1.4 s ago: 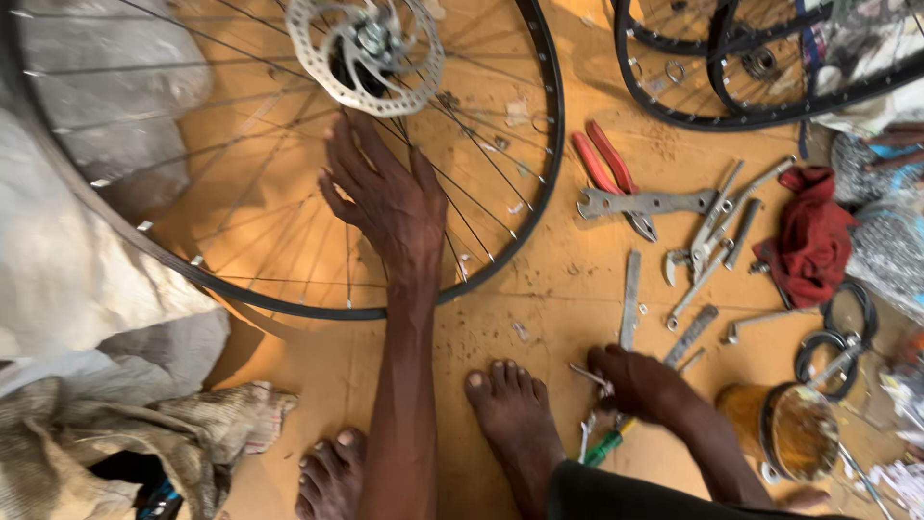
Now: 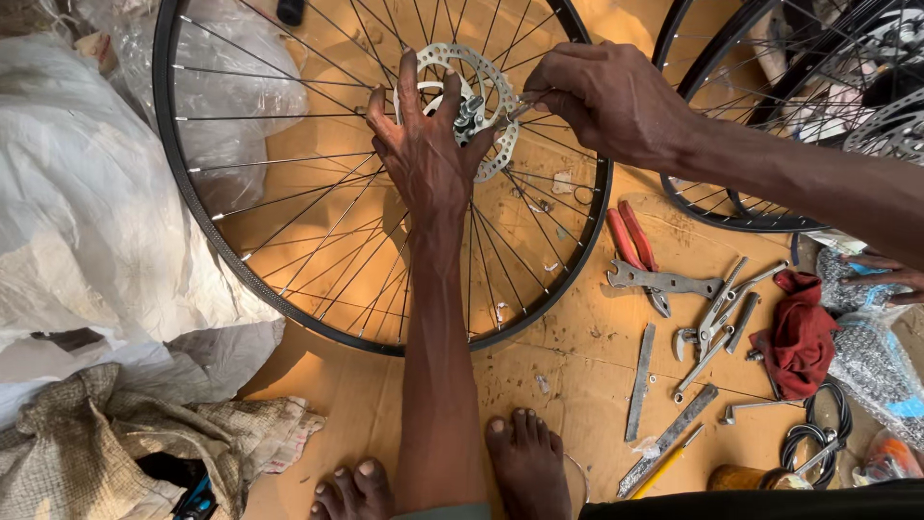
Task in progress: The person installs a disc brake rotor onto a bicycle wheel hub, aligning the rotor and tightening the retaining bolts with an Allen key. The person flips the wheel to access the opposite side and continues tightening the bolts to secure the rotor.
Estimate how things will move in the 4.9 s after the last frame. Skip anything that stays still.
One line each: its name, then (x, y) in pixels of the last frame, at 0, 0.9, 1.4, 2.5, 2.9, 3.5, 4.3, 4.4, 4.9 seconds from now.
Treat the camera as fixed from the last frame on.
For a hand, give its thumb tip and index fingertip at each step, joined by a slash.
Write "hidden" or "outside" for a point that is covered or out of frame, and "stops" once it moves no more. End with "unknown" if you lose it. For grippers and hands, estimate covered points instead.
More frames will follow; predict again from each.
metal T-handle socket wrench: (523, 105) (516, 123) (527, 115) (531, 109) (518, 106) (523, 105) (522, 109) (519, 112) (500, 96)
left hand: (494, 139)/(456, 81) (497, 130)/(456, 74) (491, 135)/(453, 76) (494, 124)/(453, 66) (501, 114)/(451, 71) (494, 119)/(446, 74) (500, 139)/(485, 84) (495, 137)/(489, 88) (489, 128)/(493, 101)
right hand: (544, 102)/(541, 91) (542, 114)/(525, 116) (550, 126)/(521, 122) (547, 123)/(519, 46) (493, 105)/(534, 129) (524, 81)/(514, 70) (505, 93)/(509, 29) (499, 84)/(512, 41) (506, 98)/(518, 79)

